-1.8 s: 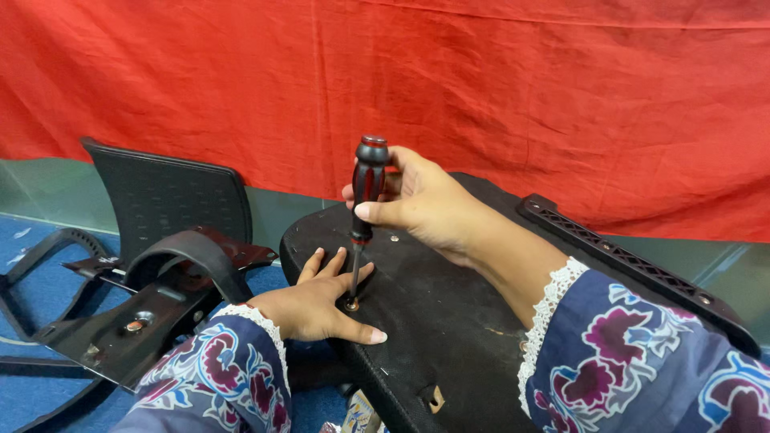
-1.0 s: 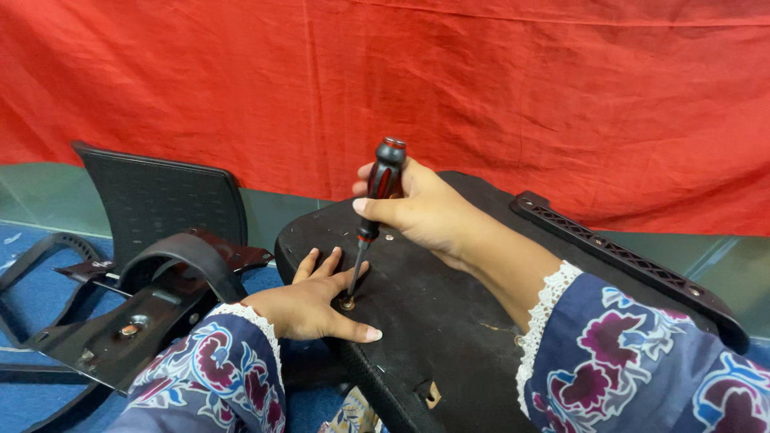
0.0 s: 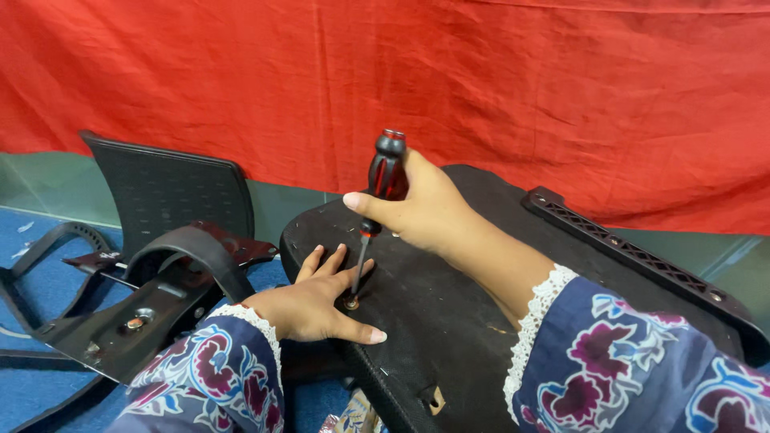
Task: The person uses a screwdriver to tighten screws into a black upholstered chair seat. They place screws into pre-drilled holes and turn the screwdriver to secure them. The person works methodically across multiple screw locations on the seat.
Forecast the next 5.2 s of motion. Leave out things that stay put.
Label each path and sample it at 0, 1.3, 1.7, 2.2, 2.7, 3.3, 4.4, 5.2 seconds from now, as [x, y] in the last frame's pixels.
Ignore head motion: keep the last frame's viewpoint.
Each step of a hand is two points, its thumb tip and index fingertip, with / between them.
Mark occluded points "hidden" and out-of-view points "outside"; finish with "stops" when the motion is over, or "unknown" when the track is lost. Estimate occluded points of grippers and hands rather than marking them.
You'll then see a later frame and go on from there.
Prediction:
right hand: [356, 205]/[378, 174] [343, 204]/[345, 168] [339, 201]/[360, 163] [339, 197]/[348, 155] [356, 203]/[356, 158] [353, 202]/[368, 171] [361, 195]/[367, 167] [360, 197]/[379, 176]

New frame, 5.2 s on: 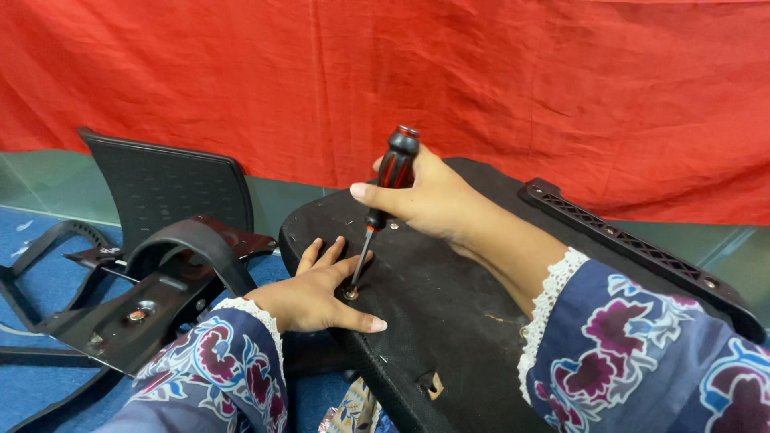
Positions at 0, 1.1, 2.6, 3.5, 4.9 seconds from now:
black and red screwdriver: [380, 207] [369, 206] [466, 188] [423, 273] [423, 273]
left hand: [380, 332]/[364, 259] [381, 329]/[366, 257] [370, 326]/[358, 257] [425, 268]/[397, 244] [431, 289]/[388, 257]
right hand: [357, 191]/[377, 170] [343, 195]/[362, 184] [450, 190]/[460, 169] [492, 259]/[484, 242] [495, 257]/[499, 259]

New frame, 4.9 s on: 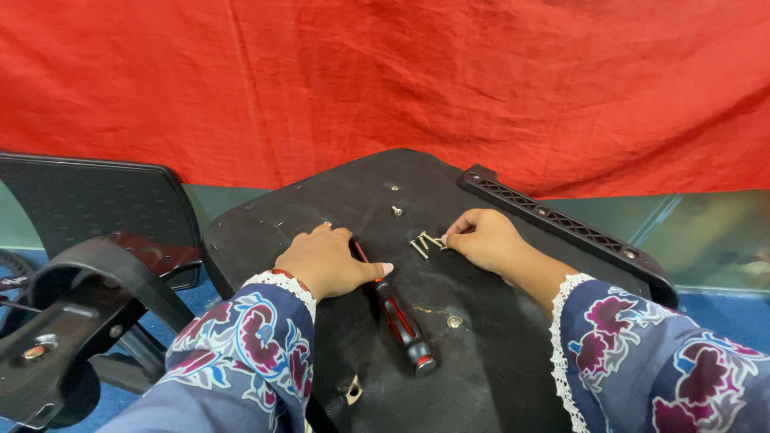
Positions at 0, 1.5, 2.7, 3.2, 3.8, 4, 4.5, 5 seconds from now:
small metal screw: [443, 242] [360, 327] hidden hidden hidden hidden hidden [355, 328]
left hand: [388, 272]/[346, 249] [380, 241]/[348, 216] [374, 248]/[348, 223] stops
right hand: [446, 238]/[449, 240] [364, 334]/[353, 328] [350, 341]/[355, 340] [349, 344]/[374, 335] [341, 340]/[365, 328] [346, 345]/[360, 334] [344, 336]/[367, 336] [350, 310]/[370, 314]

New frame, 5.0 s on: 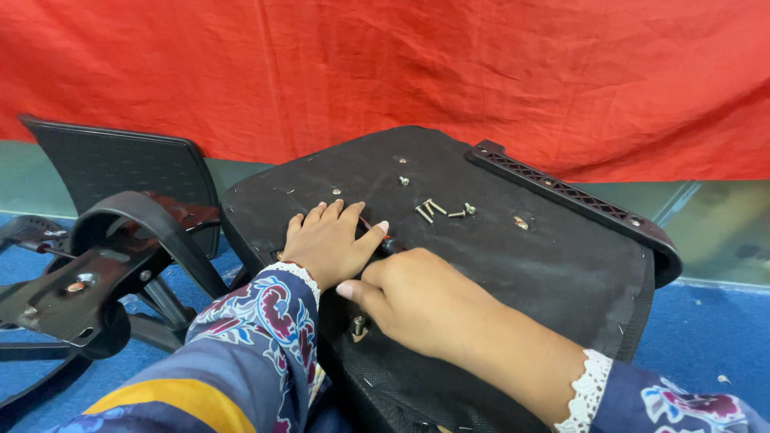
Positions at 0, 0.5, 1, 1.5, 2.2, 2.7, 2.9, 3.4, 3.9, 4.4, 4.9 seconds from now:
black and red screwdriver: [389, 244] [389, 244] [389, 244] [405, 229] [408, 200] [383, 206] [365, 207] [387, 202] [362, 194] [322, 206] [338, 208]
small metal screw: [359, 324] [359, 324] [359, 324] [359, 324] [359, 324] [364, 323] [362, 323] [358, 313] [324, 303] [329, 321] [335, 321]
left hand: [383, 231]/[357, 204] [383, 229]/[358, 202] [386, 230]/[359, 202] [359, 220]/[365, 222] [386, 248]/[382, 252] [390, 247]/[379, 252] [384, 241]/[388, 242] [373, 230]/[365, 236] [351, 219]/[354, 223] [369, 236]/[372, 207] [365, 228]/[378, 209]
right hand: [353, 303]/[374, 307] [341, 322]/[378, 332] [339, 314]/[391, 313] [423, 251]/[432, 233] [426, 143]/[424, 145] [374, 164]/[386, 145] [354, 177]/[362, 143] [369, 188]/[381, 147] [337, 190]/[359, 147] [309, 221]/[332, 168] [308, 228]/[322, 182]

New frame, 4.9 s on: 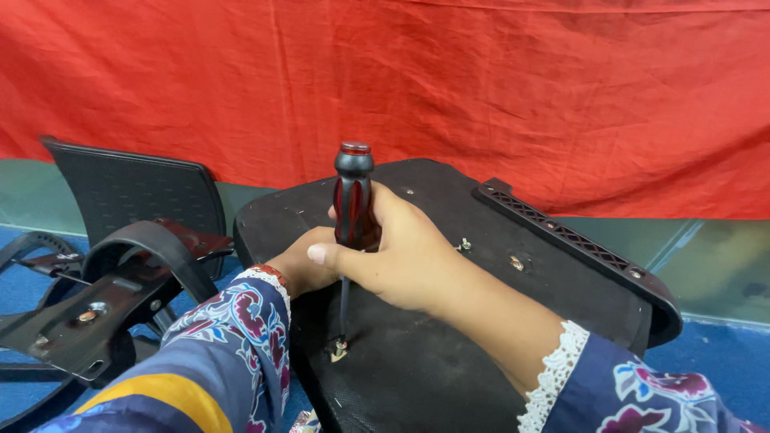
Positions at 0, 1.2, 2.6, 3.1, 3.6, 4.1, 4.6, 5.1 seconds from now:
small metal screw: [340, 346] [335, 350] [328, 343] stops
left hand: [372, 257]/[385, 239] [394, 143]/[397, 154] [389, 139]/[385, 141] [404, 139]/[398, 154] [405, 150]/[398, 148] [405, 148]/[397, 138] [402, 140]/[403, 148] [410, 151]/[407, 150]
right hand: [321, 256]/[335, 213] [324, 249]/[344, 216] [334, 223]/[338, 204] [337, 234]/[353, 218] [338, 235]/[361, 215] [344, 225]/[347, 209] [344, 221]/[350, 207] [340, 226]/[360, 212]

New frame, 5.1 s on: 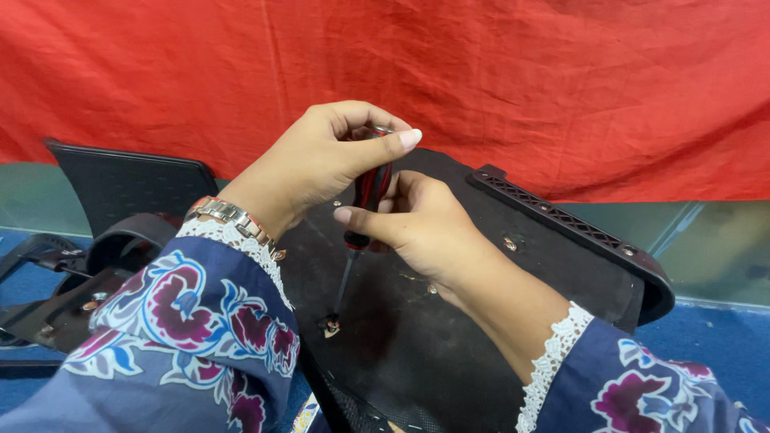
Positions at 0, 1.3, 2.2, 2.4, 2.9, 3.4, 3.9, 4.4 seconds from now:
black and red screwdriver: [360, 221] [361, 215] [352, 205] [348, 201] [350, 203] [345, 203] [350, 205] [355, 203]
small metal screw: [332, 325] [331, 319] [330, 308] stops
left hand: [408, 138]/[405, 138] [398, 136]/[395, 119] [400, 111]/[392, 109] [381, 114]/[363, 98] [385, 105]/[381, 107] [389, 108]/[380, 112] [394, 113]/[380, 121] [394, 107]/[382, 111]
right hand: [342, 213]/[361, 201] [335, 199]/[364, 191] [337, 193]/[354, 182] [341, 181]/[344, 178] [334, 183]/[354, 179] [322, 191]/[348, 182] [332, 193]/[350, 177] [334, 180]/[339, 179]

